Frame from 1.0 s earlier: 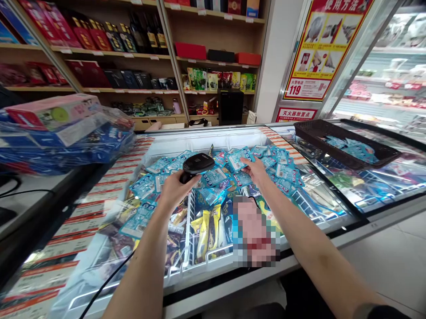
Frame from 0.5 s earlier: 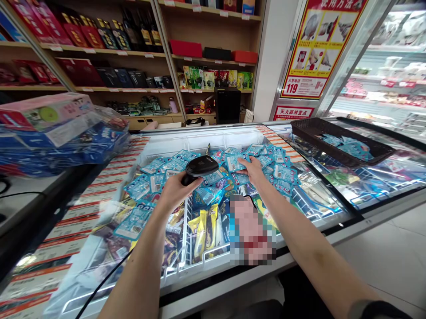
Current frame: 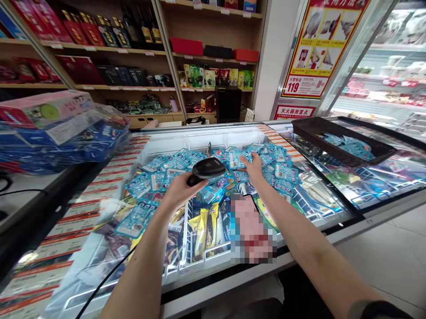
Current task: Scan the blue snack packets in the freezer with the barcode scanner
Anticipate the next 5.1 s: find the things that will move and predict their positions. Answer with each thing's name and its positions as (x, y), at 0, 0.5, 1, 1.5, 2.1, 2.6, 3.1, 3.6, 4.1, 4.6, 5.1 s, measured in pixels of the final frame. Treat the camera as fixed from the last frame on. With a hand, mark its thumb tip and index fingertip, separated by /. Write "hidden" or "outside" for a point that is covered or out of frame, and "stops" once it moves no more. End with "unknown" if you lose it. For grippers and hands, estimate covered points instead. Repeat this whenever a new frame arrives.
black handheld barcode scanner: (206, 169) (208, 170) (205, 169) (196, 164) (191, 163) (190, 162) (191, 162) (194, 164) (199, 166) stops
blue snack packet: (238, 159) (238, 160) (239, 159) (253, 150) hidden hidden hidden hidden hidden hidden hidden
blue snack packet: hidden hidden hidden hidden (211, 175) (211, 175) (213, 174) (224, 160) stops
left hand: (209, 182)/(201, 184) (210, 183)/(202, 185) (209, 182)/(200, 185) (201, 176)/(193, 181) (197, 174)/(189, 179) (195, 174)/(188, 179) (196, 174)/(189, 179) (199, 176)/(191, 181) (203, 179)/(195, 184) stops
right hand: (241, 157)/(248, 154) (241, 157)/(248, 154) (242, 156)/(249, 153) (248, 156)/(260, 142) (234, 161)/(231, 153) (216, 181)/(221, 171) (216, 181)/(220, 170) (227, 165)/(231, 160) stops

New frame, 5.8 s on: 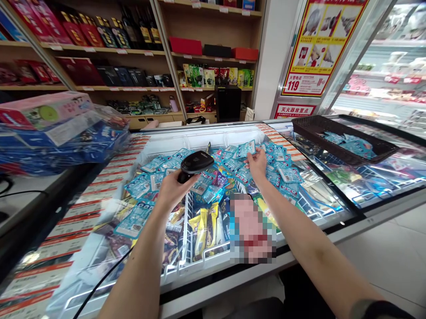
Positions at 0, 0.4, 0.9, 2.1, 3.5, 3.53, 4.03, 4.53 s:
black handheld barcode scanner: (195, 164) (192, 162) (187, 163) (182, 165) (195, 169) (195, 169) (194, 169) (186, 164)
blue snack packet: hidden hidden hidden (221, 173) (233, 155) (233, 155) (232, 155) (248, 150)
left hand: (199, 177)/(191, 181) (196, 176)/(189, 179) (191, 176)/(184, 179) (186, 179)/(180, 181) (198, 183)/(193, 185) (199, 183)/(193, 185) (199, 183)/(193, 184) (190, 178)/(185, 181)
right hand: (248, 152)/(253, 149) (250, 155)/(256, 147) (233, 162)/(229, 159) (221, 179)/(224, 166) (236, 158)/(241, 154) (236, 158)/(241, 154) (235, 159)/(240, 155) (247, 155)/(252, 144)

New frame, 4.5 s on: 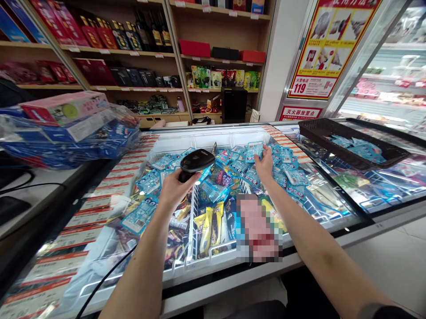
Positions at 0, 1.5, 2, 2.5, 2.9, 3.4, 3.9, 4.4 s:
black handheld barcode scanner: (196, 162) (173, 161) (175, 161) (187, 160) (205, 155) (212, 158) (212, 160) (195, 156)
blue snack packet: hidden (203, 157) (209, 160) (224, 158) (241, 153) (242, 155) (242, 154) (254, 150)
left hand: (200, 176)/(194, 178) (180, 171)/(175, 177) (181, 172)/(178, 178) (192, 172)/(186, 175) (210, 167)/(205, 173) (217, 170)/(212, 176) (217, 172)/(211, 177) (203, 168)/(197, 173)
right hand: (254, 155)/(260, 145) (206, 162)/(208, 149) (207, 166)/(214, 154) (228, 158)/(230, 154) (245, 159)/(245, 156) (246, 162)/(246, 158) (245, 161)/(246, 158) (261, 154)/(261, 150)

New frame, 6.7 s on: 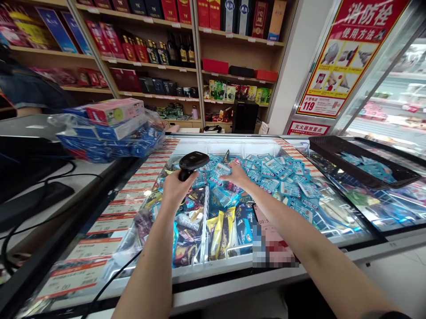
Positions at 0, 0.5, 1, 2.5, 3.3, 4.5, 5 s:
black handheld barcode scanner: (192, 163) (228, 168) (239, 170) (227, 166) (210, 161) (195, 161) (187, 162)
blue snack packet: (222, 171) (252, 166) (256, 166) (267, 167) hidden hidden hidden
left hand: (198, 174)/(192, 180) (232, 179)/(224, 183) (243, 180)/(234, 183) (231, 177)/(223, 180) (215, 172)/(208, 177) (203, 170)/(198, 176) (196, 170)/(192, 177)
right hand: (219, 178)/(226, 167) (254, 169)/(256, 163) (255, 171)/(256, 166) (276, 165)/(272, 163) (265, 169)/(263, 166) (226, 171)/(222, 164) (212, 170)/(212, 164)

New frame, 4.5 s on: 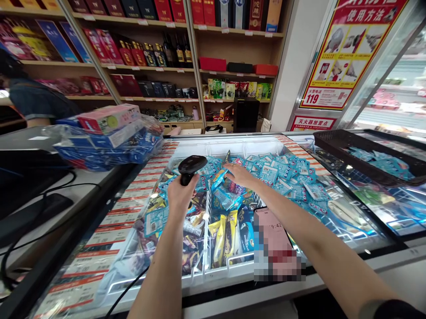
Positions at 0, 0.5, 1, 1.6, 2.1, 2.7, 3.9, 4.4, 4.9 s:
black handheld barcode scanner: (191, 167) (183, 168) (192, 168) (222, 172) (231, 175) (230, 174) (225, 171) (203, 168) (201, 170)
blue snack packet: hidden (208, 170) (228, 174) (247, 169) (250, 169) (250, 169) (267, 167) hidden hidden
left hand: (199, 176)/(195, 183) (192, 177)/(189, 183) (199, 179)/(196, 183) (228, 184)/(220, 189) (236, 186)/(227, 192) (235, 185)/(227, 191) (230, 183)/(222, 187) (210, 179)/(205, 184) unknown
right hand: (226, 174)/(222, 167) (211, 173)/(211, 167) (226, 182)/(231, 172) (251, 175)/(256, 175) (252, 175)/(257, 176) (252, 175)/(257, 176) (274, 166)/(274, 162) (249, 171)/(247, 167) (223, 173)/(217, 168)

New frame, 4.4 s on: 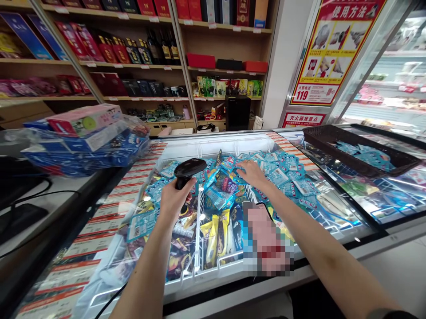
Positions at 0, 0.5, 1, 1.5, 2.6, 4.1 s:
black handheld barcode scanner: (188, 169) (186, 171) (184, 172) (189, 173) (223, 167) (222, 169)
blue snack packet: hidden (203, 166) (220, 164) (223, 166) (251, 161) (256, 159)
right hand: (238, 170)/(236, 166) (212, 173)/(206, 167) (221, 168)/(227, 165) (226, 173)/(233, 168) (251, 169)/(258, 170) (256, 164)/(258, 162)

